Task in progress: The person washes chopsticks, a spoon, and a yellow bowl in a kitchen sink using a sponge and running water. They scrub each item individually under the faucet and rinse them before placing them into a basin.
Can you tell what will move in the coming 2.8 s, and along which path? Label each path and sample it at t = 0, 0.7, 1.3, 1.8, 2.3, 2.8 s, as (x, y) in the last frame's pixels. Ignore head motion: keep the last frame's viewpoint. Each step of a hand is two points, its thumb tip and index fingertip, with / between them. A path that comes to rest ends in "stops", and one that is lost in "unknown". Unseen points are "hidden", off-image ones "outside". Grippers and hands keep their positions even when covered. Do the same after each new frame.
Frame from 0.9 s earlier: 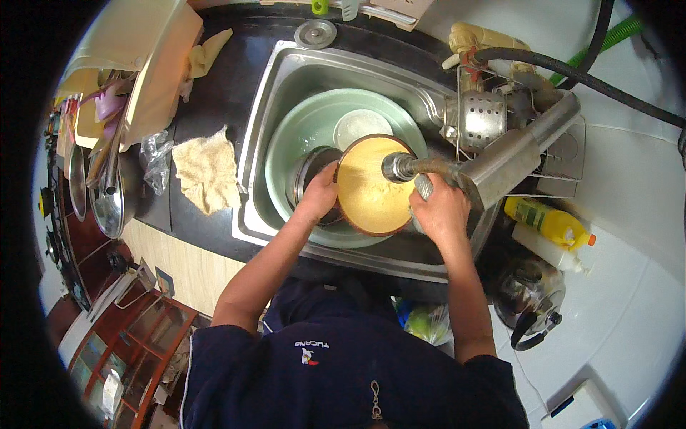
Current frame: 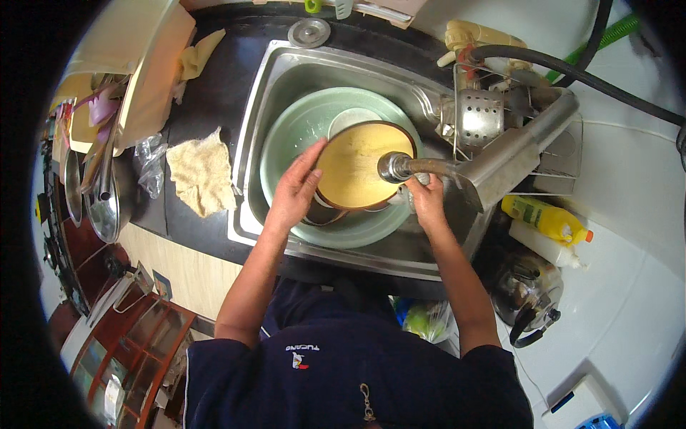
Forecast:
yellow bowl with brown rim: (364, 165) (382, 172) (369, 162) (383, 194) (358, 173) (258, 116)
gray scrubbing sponge: (408, 192) (432, 198) (428, 186) (442, 202) (417, 177) (396, 185)
left hand: (319, 172)/(322, 140) (344, 176)/(341, 152) (319, 173)/(321, 140) (335, 189)/(339, 173) (324, 186)/(323, 162) (219, 166)/(187, 117)
right hand: (411, 173)/(414, 166) (430, 173)/(429, 170) (413, 180)/(419, 170) (429, 202)/(439, 195) (402, 172)/(404, 167) (393, 168)/(395, 160)

